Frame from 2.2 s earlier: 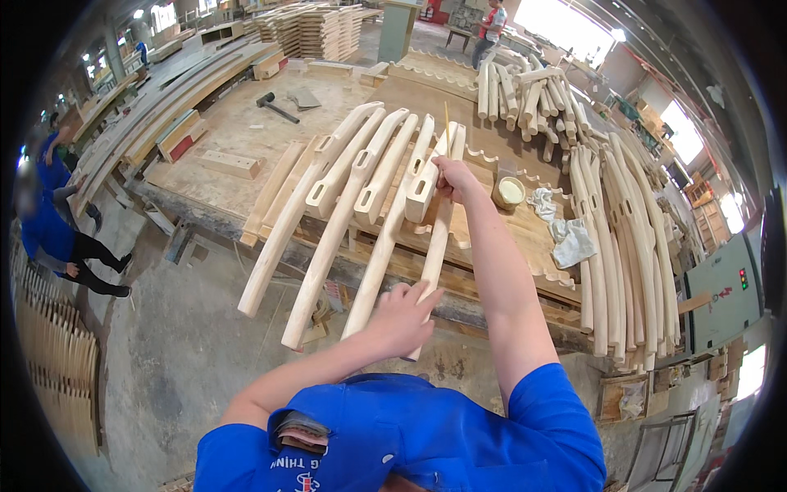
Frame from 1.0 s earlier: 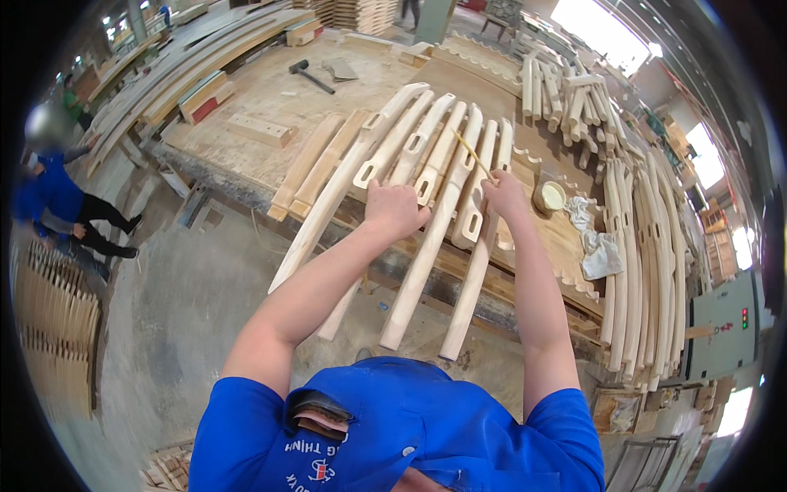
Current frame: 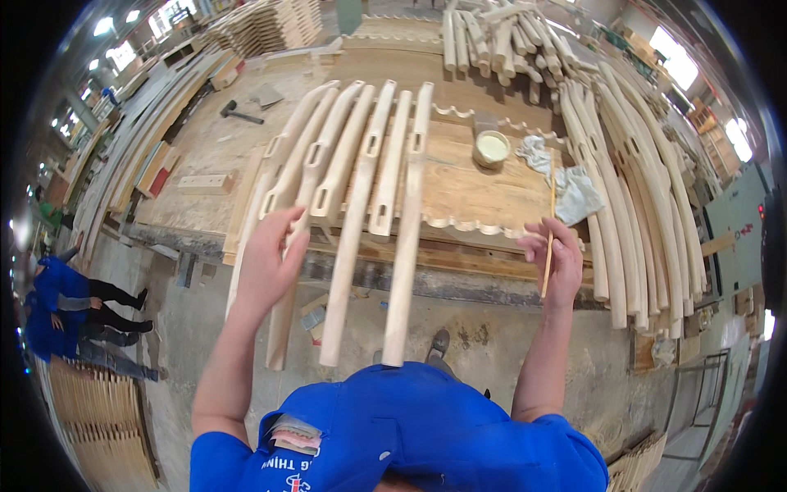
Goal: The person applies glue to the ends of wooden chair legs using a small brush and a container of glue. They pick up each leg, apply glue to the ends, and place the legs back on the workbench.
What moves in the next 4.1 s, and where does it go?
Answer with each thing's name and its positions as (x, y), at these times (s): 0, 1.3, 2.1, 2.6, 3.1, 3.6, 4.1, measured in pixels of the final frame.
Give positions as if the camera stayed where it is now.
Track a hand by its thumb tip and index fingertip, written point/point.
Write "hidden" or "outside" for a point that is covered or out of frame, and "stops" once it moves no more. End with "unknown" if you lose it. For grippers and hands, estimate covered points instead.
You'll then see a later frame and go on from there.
glue cup with flat handle: (491, 149) (439, 136) (262, 345) (287, 323) (286, 305) (232, 280) (224, 229)
thin wooden glue brush: (550, 229) (578, 221) (320, 338) (356, 294) (344, 255) (208, 241) (254, 201)
left hand: (311, 237)/(307, 212) (392, 133)/(405, 130) (231, 337)/(248, 315) (252, 308)/(269, 289) (254, 289)/(265, 281) (203, 270)/(209, 264) (202, 230)/(216, 224)
right hand: (554, 237)/(551, 213) (610, 222)/(601, 220) (340, 313)/(336, 320) (376, 269)/(368, 275) (367, 225)/(363, 232) (199, 226)/(210, 231) (264, 192)/(265, 186)

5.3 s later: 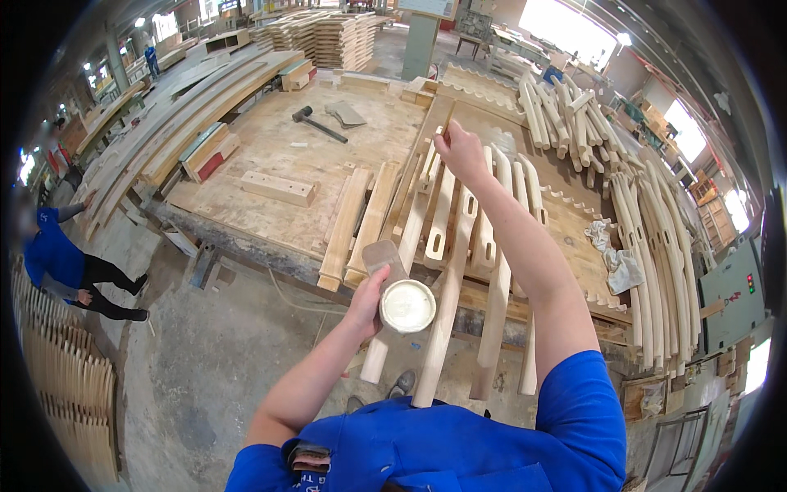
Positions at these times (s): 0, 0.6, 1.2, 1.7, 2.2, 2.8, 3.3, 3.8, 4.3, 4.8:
glue cup with flat handle: (406, 305) (402, 301) (403, 300) (379, 265) (390, 237) (389, 233) (379, 259) (368, 263) (368, 260) (365, 256)
thin wooden glue brush: (444, 130) (433, 143) (427, 141) (454, 154) (451, 200) (446, 218) (487, 199) (451, 204) (449, 205) (453, 200)
left hand: (385, 267)/(400, 273) (385, 267)/(400, 275) (384, 268)/(400, 275) (344, 242)/(359, 245) (342, 227)/(365, 229) (344, 227)/(367, 228) (335, 249)/(362, 247) (323, 255)/(349, 252) stops
right hand: (436, 135)/(445, 136) (428, 147)/(436, 146) (423, 148)/(431, 148) (454, 152)/(457, 155) (454, 188)/(453, 193) (465, 205)/(465, 220) (489, 185)/(491, 196) (444, 207)/(458, 209) stops

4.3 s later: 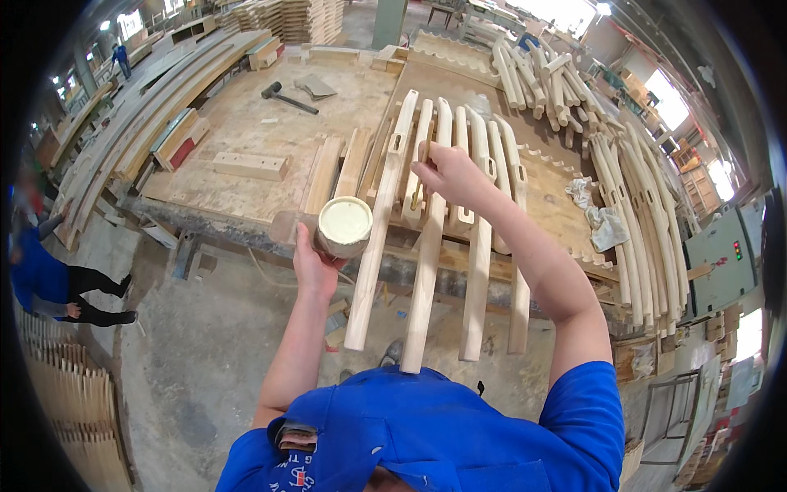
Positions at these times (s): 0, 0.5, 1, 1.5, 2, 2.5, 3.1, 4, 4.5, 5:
glue cup with flat handle: (344, 226) (340, 222) (357, 197) (385, 181) (417, 168) (419, 223) (447, 280) (448, 281) (435, 256) (440, 236)
thin wooden glue brush: (422, 162) (426, 157) (455, 140) (466, 148) (475, 152) (491, 132) (460, 134) (460, 129) (532, 182) (507, 215)
left hand: (298, 223)/(324, 219) (296, 219)/(320, 216) (310, 190)/(333, 191) (340, 172)/(366, 175) (374, 154)/(394, 159) (379, 200)/(401, 204) (411, 252)/(426, 258) (411, 254)/(423, 261) (390, 239)/(410, 242) (391, 227)/(415, 227)
right hand: (413, 163)/(431, 167) (417, 167)/(433, 171) (450, 140)/(452, 145) (494, 142)/(491, 143) (496, 146)/(493, 156) (495, 120)/(496, 134) (455, 129)/(466, 136) (454, 127)/(459, 127) (532, 167)/(531, 177) (531, 208)/(527, 210)

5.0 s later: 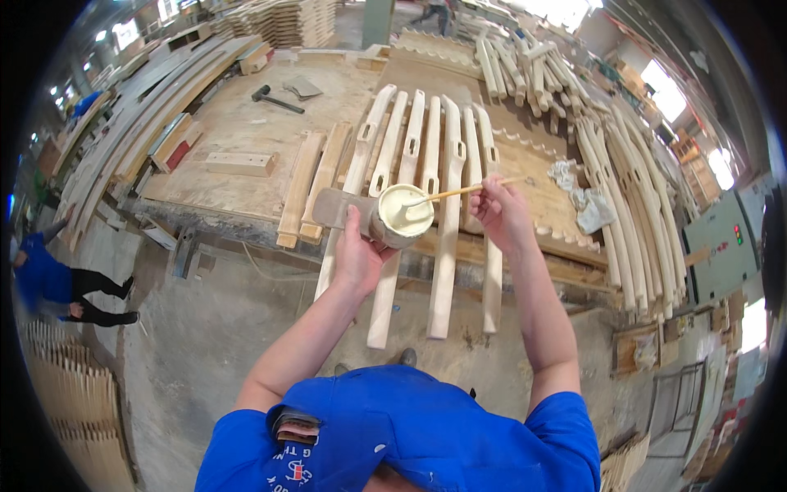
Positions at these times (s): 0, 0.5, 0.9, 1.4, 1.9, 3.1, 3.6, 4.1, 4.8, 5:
glue cup with flat handle: (401, 215) (411, 193) (411, 238) (416, 246) (417, 246) (418, 241) (449, 227) (446, 229) (423, 215) (416, 195)
thin wooden glue brush: (465, 189) (463, 175) (479, 144) (441, 154) (440, 144) (430, 149) (447, 155) (440, 144) (489, 131) (490, 143)
left hand: (350, 207)/(379, 208) (362, 191)/(381, 192) (366, 223)/(382, 223) (372, 232)/(388, 232) (372, 232)/(390, 233) (381, 222)/(395, 223) (414, 211)/(428, 212) (417, 213)/(430, 215) (389, 209)/(397, 196) (382, 195)/(389, 181)
right hand: (489, 181)/(486, 183) (482, 164)/(480, 175) (480, 132)/(480, 142) (434, 148)/(447, 153) (433, 145)/(446, 150) (431, 153)/(437, 151) (442, 151)/(450, 156) (439, 140)/(445, 142) (486, 127)/(487, 134) (488, 132)/(491, 143)

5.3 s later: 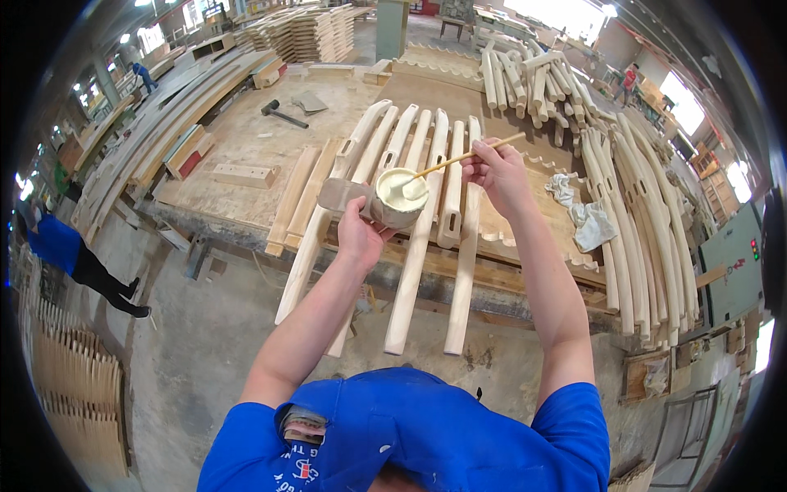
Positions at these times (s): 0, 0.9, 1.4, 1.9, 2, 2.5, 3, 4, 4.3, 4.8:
glue cup with flat handle: (397, 197) (415, 173) (424, 261) (430, 265) (432, 266) (429, 267) (420, 263) (403, 215) (413, 213) (425, 230)
thin wooden glue brush: (461, 157) (473, 141) (469, 132) (448, 133) (450, 132) (449, 130) (444, 134) (471, 184) (466, 187) (481, 186)
left hand: (360, 198)/(378, 193) (384, 177)/(392, 177) (390, 254)/(405, 251) (395, 251)/(411, 253) (399, 251)/(414, 253) (398, 252)/(410, 255) (387, 252)/(403, 251) (371, 222)/(386, 215) (379, 218)/(392, 212) (387, 227)/(404, 223)
right hand: (477, 143)/(475, 147) (494, 128)/(492, 140) (470, 116)/(475, 128) (440, 124)/(449, 129) (441, 123)/(452, 127) (441, 123)/(446, 127) (448, 132)/(452, 126) (498, 170)/(492, 174) (486, 174)/(485, 186) (501, 167)/(499, 180)

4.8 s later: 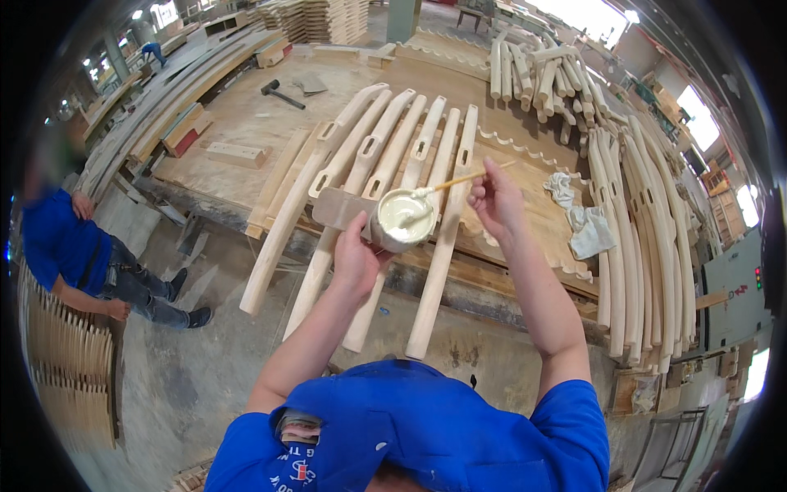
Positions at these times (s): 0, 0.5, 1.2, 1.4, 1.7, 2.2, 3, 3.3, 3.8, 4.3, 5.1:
glue cup with flat handle: (401, 221) (374, 243) (377, 235) (390, 234) (375, 228) (368, 214) (408, 159) (424, 157) (431, 163) (465, 263) (468, 270)
thin wooden glue brush: (465, 178) (466, 171) (444, 178) (445, 176) (442, 168) (455, 180) (482, 146) (486, 147) (500, 130) (488, 122) (466, 126)
left hand: (359, 216)/(380, 213) (341, 238)/(362, 233) (346, 233)/(368, 225) (358, 232)/(380, 222) (346, 229)/(368, 221) (336, 217)/(356, 211) (375, 162)/(391, 161) (388, 156)/(401, 156) (398, 158)/(410, 160) (429, 246)/(449, 248) (434, 254)/(454, 257)
right hand: (488, 158)/(485, 173) (463, 159)/(467, 167) (437, 174)/(451, 183) (440, 172)/(453, 179) (432, 168)/(443, 177) (456, 180)/(464, 173) (508, 142)/(504, 148) (509, 143)/(506, 154) (523, 125)/(519, 134) (489, 107)/(496, 112) (462, 121)/(470, 122)

